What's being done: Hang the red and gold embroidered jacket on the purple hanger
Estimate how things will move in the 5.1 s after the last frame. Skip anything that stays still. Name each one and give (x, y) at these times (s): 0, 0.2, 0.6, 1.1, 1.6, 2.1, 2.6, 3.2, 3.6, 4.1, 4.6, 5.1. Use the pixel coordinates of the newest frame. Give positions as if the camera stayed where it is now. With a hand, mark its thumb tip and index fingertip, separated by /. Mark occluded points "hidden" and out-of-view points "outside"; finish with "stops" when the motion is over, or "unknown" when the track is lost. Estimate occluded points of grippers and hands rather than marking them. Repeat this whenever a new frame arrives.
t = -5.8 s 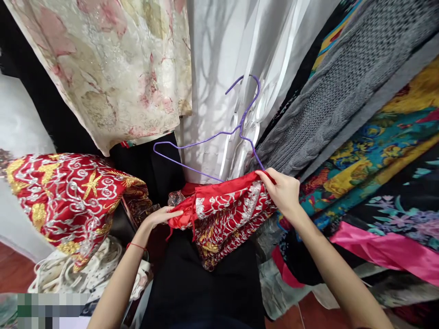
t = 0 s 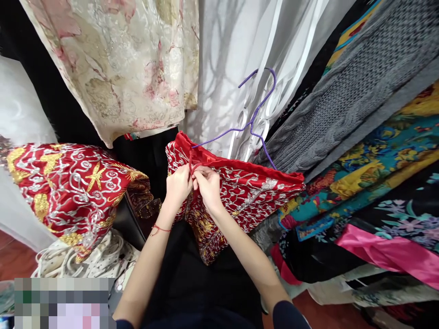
red embroidered drawstring skirt: (226, 197) (228, 195) (227, 195) (229, 194) (231, 194) (229, 195) (228, 193) (231, 193) (232, 192) (233, 193) (233, 191) (224, 200)
left hand: (191, 174)/(194, 172) (192, 174)/(193, 176) (194, 180)/(195, 179) (187, 182)/(189, 175) (194, 181)/(197, 182) (192, 187)/(196, 187) (195, 176)/(191, 173) (189, 175)/(193, 165) (195, 163)/(191, 166) (187, 134)/(185, 137) (171, 190)/(175, 198) unknown
right hand: (192, 168)/(194, 172) (197, 158)/(196, 163) (188, 168)/(190, 169) (201, 165)/(197, 165) (203, 174)/(199, 179) (199, 173)/(190, 178) (191, 178)/(192, 179) (201, 170)/(204, 165) (199, 170)/(204, 165) (199, 173)/(197, 170) (203, 164)/(195, 166) (198, 150)/(195, 158)

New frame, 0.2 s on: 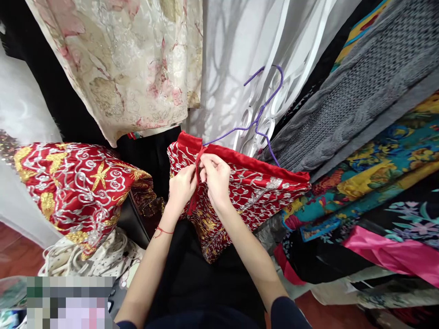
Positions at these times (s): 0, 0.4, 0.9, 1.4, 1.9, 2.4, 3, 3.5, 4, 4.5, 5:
left hand: (195, 174)/(196, 176) (197, 180)/(198, 180) (190, 182)/(192, 176) (197, 182)/(200, 182) (195, 188)/(199, 187) (198, 177)/(194, 174) (193, 175)/(196, 166) (198, 164)/(194, 166) (191, 134)/(189, 137) (176, 191)/(179, 199) unknown
right hand: (200, 159)/(199, 163) (192, 169)/(193, 169) (204, 166)/(200, 166) (206, 175)/(202, 179) (202, 173)/(193, 178) (194, 179)/(195, 179) (205, 170)/(208, 166) (203, 170)/(207, 165) (203, 173)/(200, 170) (206, 164)/(198, 166) (201, 150)/(198, 158)

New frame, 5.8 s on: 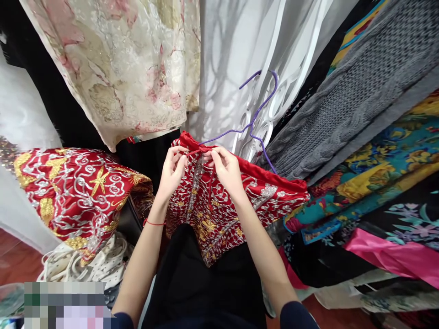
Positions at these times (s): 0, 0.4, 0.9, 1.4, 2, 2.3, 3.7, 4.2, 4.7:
purple wire hanger: (250, 132) (250, 132) (250, 132) (250, 132) (251, 129) (251, 129) (261, 128) (259, 132) (256, 134)
red embroidered drawstring skirt: (223, 199) (225, 201) (223, 201) (223, 202) (225, 199) (224, 196) (236, 195) (234, 201) (240, 222)
left hand: (187, 159)/(188, 158) (183, 151)/(186, 154) (206, 168)/(201, 171) (179, 142)/(177, 143) (186, 150)/(184, 135) (199, 140)/(192, 142) (197, 150)/(198, 151) (193, 156)/(193, 155) (172, 220)/(173, 209)
right hand: (212, 149)/(207, 157) (207, 171)/(204, 173) (203, 163)/(195, 162) (217, 159)/(214, 159) (240, 172)/(239, 165) (279, 184)/(285, 185) (314, 154)/(307, 158) (301, 179)/(297, 179) (178, 188)/(171, 174)

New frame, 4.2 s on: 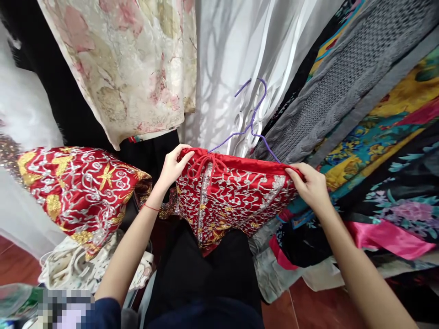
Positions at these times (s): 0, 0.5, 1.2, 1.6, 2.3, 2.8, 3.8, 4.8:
red embroidered drawstring skirt: (230, 194) (237, 205) stops
red and gold embroidered jacket: (84, 190) (84, 190) (67, 181) (136, 187) (150, 248) (148, 244) (175, 216) (185, 216)
left hand: (193, 153)/(193, 152) (176, 209)/(176, 200) (76, 233)/(79, 256) (67, 245)/(87, 237) outside/(21, 319) (125, 257)/(121, 279) (192, 130)/(191, 143) (241, 132)/(230, 139)
right hand: (287, 171)/(284, 171) (181, 180)/(175, 168) (55, 180)/(66, 177) (116, 163)/(136, 141) (188, 219)/(182, 212) unknown

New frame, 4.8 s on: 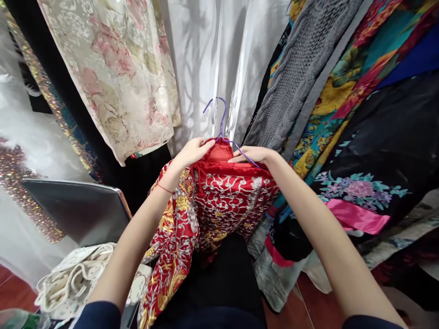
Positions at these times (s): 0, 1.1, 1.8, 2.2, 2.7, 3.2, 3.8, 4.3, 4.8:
red and gold embroidered jacket: (177, 219) (156, 192) (162, 180) (213, 153) (201, 168) (200, 165) (204, 156) (199, 155) (174, 188)
left hand: (212, 141)/(206, 148) (155, 164)/(150, 167) (158, 155)/(154, 149) (157, 152)/(153, 144) (195, 192)/(193, 174) (187, 183)/(176, 181) (164, 166)/(164, 168) (164, 181)/(163, 190) (191, 170)/(190, 174)
right hand: (228, 166)/(232, 166) (248, 179)/(245, 177) (267, 156)/(266, 154) (299, 151)/(289, 147) (264, 187)/(271, 174) (256, 200)/(262, 183) (264, 191)/(268, 175) (268, 181)/(269, 169) (268, 184)/(271, 171)

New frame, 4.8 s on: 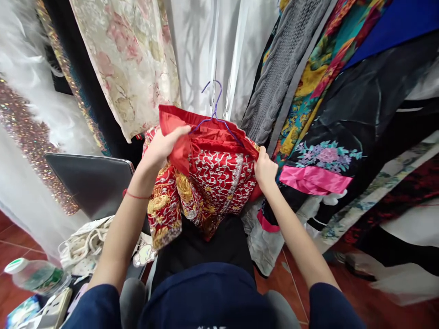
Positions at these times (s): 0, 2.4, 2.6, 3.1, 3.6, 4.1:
red and gold embroidered jacket: (177, 160) (179, 166) (171, 165) (178, 162) (265, 151) (201, 167)
left hand: (191, 139)/(191, 145) (180, 128)/(181, 127) (190, 161)/(190, 156) (236, 143)/(236, 138) (233, 142)/(231, 140) (221, 150)/(225, 145)
right hand: (257, 159)/(261, 148) (188, 184)/(187, 189) (215, 186)/(214, 188) (263, 153)/(259, 153) (294, 123)/(287, 123) (228, 178)/(225, 176)

